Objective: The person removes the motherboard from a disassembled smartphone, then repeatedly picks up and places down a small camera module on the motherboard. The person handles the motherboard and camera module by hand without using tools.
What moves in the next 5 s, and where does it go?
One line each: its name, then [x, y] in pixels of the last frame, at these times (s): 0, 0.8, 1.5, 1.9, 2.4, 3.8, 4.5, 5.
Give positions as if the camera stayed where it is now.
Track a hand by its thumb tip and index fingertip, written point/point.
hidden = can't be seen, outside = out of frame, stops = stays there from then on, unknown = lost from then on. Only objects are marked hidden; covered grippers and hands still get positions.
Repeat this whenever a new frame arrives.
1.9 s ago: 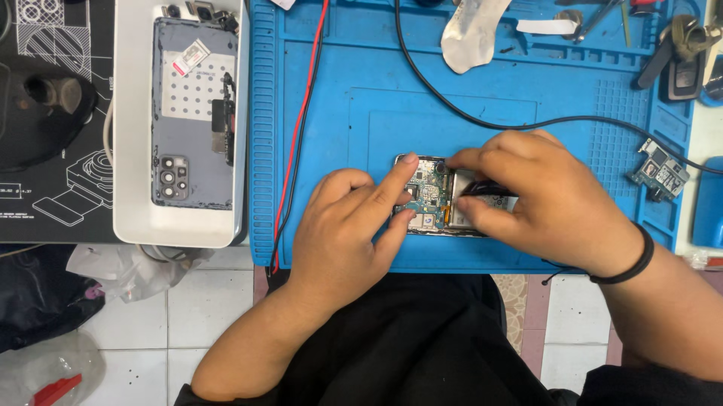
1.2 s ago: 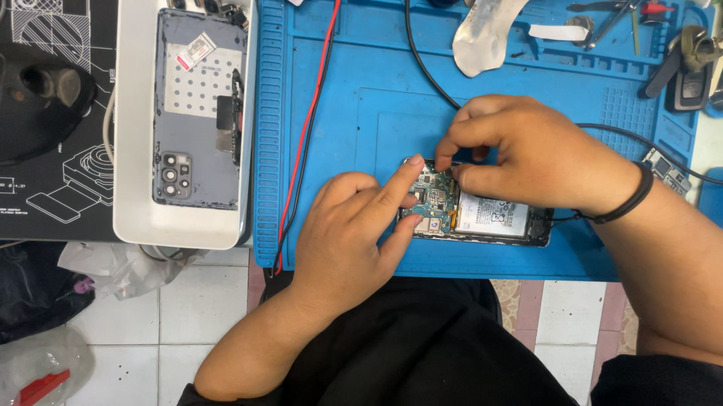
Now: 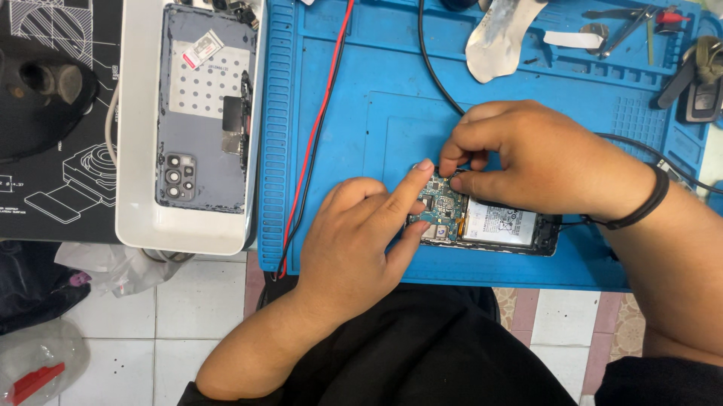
blue-green phone motherboard: [441, 209] [441, 209] [441, 209] [485, 242] [504, 286] outside outside outside
left hand: [425, 225]/[430, 161] [451, 228]/[459, 163] [513, 228]/[545, 178] [513, 270]/[518, 233] [537, 341]/[545, 312] outside outside outside
right hand: [457, 188]/[449, 170] [464, 183]/[474, 171] [586, 223]/[590, 199] [531, 286]/[522, 266] [548, 356]/[547, 332] outside outside outside

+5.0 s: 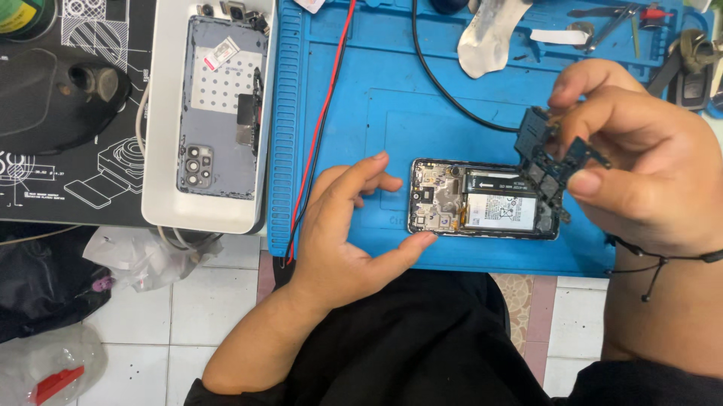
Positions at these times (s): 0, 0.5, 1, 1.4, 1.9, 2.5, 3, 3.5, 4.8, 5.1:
blue-green phone motherboard: [554, 164] [616, 272] [587, 257] [511, 204] [466, 199] [428, 179] [387, 139] [446, 175] [383, 188] [382, 186]
opened smartphone body with battery: [483, 200] [483, 200] [483, 200] [500, 203] [491, 201] [486, 196] [467, 167] [446, 152] [427, 153] [427, 153]
left hand: [420, 239]/[376, 157] [548, 314]/[559, 182] [547, 293]/[559, 211] [492, 240]/[480, 170] [455, 230]/[430, 168] [426, 209]/[394, 157] [401, 173]/[353, 123] [443, 210]/[413, 154] [401, 222]/[398, 179] [399, 220]/[399, 176]
right hand: [561, 181]/[556, 158] [657, 281]/[611, 258] [633, 257]/[573, 229] [542, 246]/[577, 166] [526, 242]/[527, 160] [509, 233]/[520, 153] [488, 203]/[501, 124] [475, 196]/[485, 113] [256, 33]/[250, 27] [238, 23]/[230, 11]

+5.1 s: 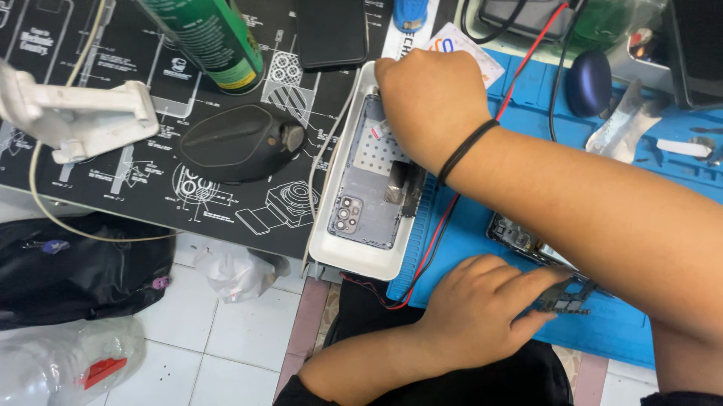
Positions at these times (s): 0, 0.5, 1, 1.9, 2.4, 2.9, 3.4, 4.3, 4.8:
blue-green phone motherboard: [567, 298] [557, 289] [565, 290] [590, 293] [633, 316] [640, 330] [606, 309] [612, 307] [616, 313]
larger square camera module: hidden hidden [622, 135] [678, 294] [701, 330] [712, 340] [662, 310] [637, 305] [625, 308]
left hand: [550, 323]/[560, 277] [542, 310]/[558, 264] [553, 312]/[558, 263] [580, 329]/[575, 256] [618, 351]/[619, 276] [624, 364]/[623, 290] [595, 346]/[589, 272] [603, 336]/[598, 273] [610, 336]/[621, 284]
right hand: [405, 96]/[399, 85] [400, 87]/[393, 76] [668, 118]/[662, 130] [720, 294]/[701, 279] outside outside [698, 314]/[693, 302] [652, 323]/[664, 298] [634, 321]/[646, 286]

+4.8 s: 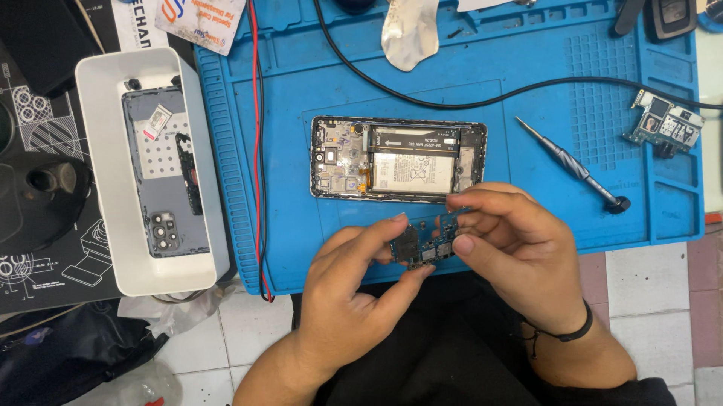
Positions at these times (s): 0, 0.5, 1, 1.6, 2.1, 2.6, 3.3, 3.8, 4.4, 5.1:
blue-green phone motherboard: [427, 245] [428, 245] [435, 252] [450, 279] [455, 302] [447, 278] [370, 248] [388, 233] [357, 232] [342, 252]
larger square camera module: [453, 229] [454, 228] [459, 233] [475, 264] [485, 290] [480, 270] [406, 238] [407, 223] [387, 231] [363, 240]
left hand: [427, 272]/[403, 217] [421, 275]/[407, 223] [428, 284]/[423, 237] [436, 309]/[442, 265] [436, 333]/[450, 291] [433, 314]/[430, 247] [368, 283]/[344, 215] [386, 268]/[377, 204] [360, 268]/[357, 219] [339, 285]/[328, 226]
right hand: [460, 242]/[459, 199] [454, 247]/[455, 207] [457, 250]/[454, 223] [470, 282]/[462, 266] [470, 308]/[469, 289] [652, 228]/[546, 180] outside/[556, 256] [380, 101]/[379, 49] [120, 71]/[109, 71] [89, 91]/[92, 94]

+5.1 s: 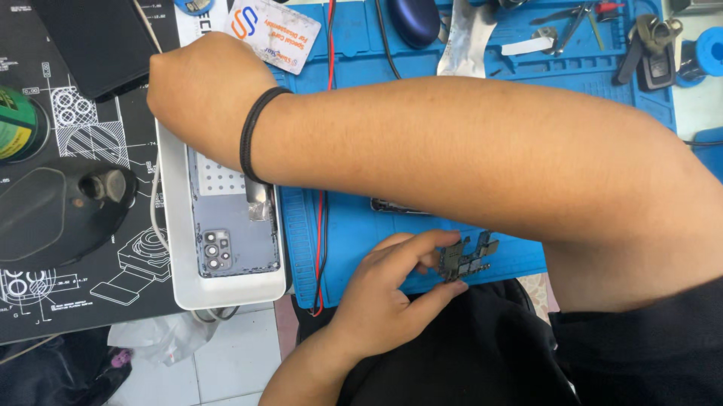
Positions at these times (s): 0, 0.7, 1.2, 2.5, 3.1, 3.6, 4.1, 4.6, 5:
blue-green phone motherboard: [465, 258] [468, 258] [468, 258] [473, 258] [463, 254] [514, 258] [544, 259] [551, 257] [554, 256]
larger square camera module: [489, 247] [492, 249] [492, 247] [496, 247] [492, 240] [550, 243] [577, 245] [586, 244] [586, 244]
small black camera module: hidden hidden hidden hidden [545, 173] [602, 217] [576, 227] [586, 230] [580, 231]
left hand: [459, 290]/[454, 235] [462, 291]/[453, 236] [461, 291]/[452, 232] [470, 291]/[455, 232] [464, 289]/[440, 226] [515, 298]/[490, 228] [541, 299]/[519, 228] [547, 297]/[528, 227] [551, 294]/[533, 226]
right hand: [201, 102]/[200, 106] [206, 90]/[219, 92] [198, 101]/[210, 103] [212, 99]/[201, 105] [572, 178]/[538, 157] [618, 214]/[593, 201] [596, 226]/[587, 213] [602, 228]/[594, 193] [589, 229]/[583, 210]

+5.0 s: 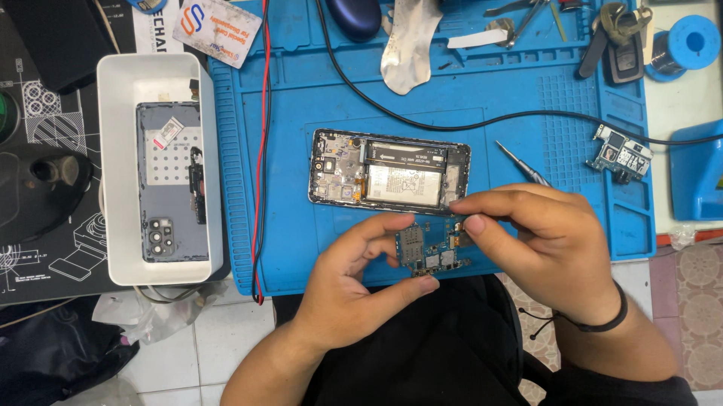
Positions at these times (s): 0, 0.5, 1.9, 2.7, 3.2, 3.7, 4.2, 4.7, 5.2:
blue-green phone motherboard: [433, 250] [432, 251] [431, 255] [438, 260] [447, 274] [444, 277] [444, 265] [441, 263] [444, 276]
left hand: [428, 290]/[413, 219] [427, 291]/[414, 223] [428, 300]/[415, 231] [426, 300]/[422, 227] [419, 295]/[414, 270] [420, 297]/[412, 267] [418, 292]/[414, 259] [416, 287]/[413, 253] [417, 294]/[413, 266]
right hand: [469, 224]/[462, 203] [466, 227]/[459, 204] [459, 226]/[454, 215] [475, 262]/[464, 244] [480, 285]/[476, 269] [478, 287]/[472, 269] [475, 280]/[482, 268] [470, 279]/[475, 264] [476, 283]/[473, 264]

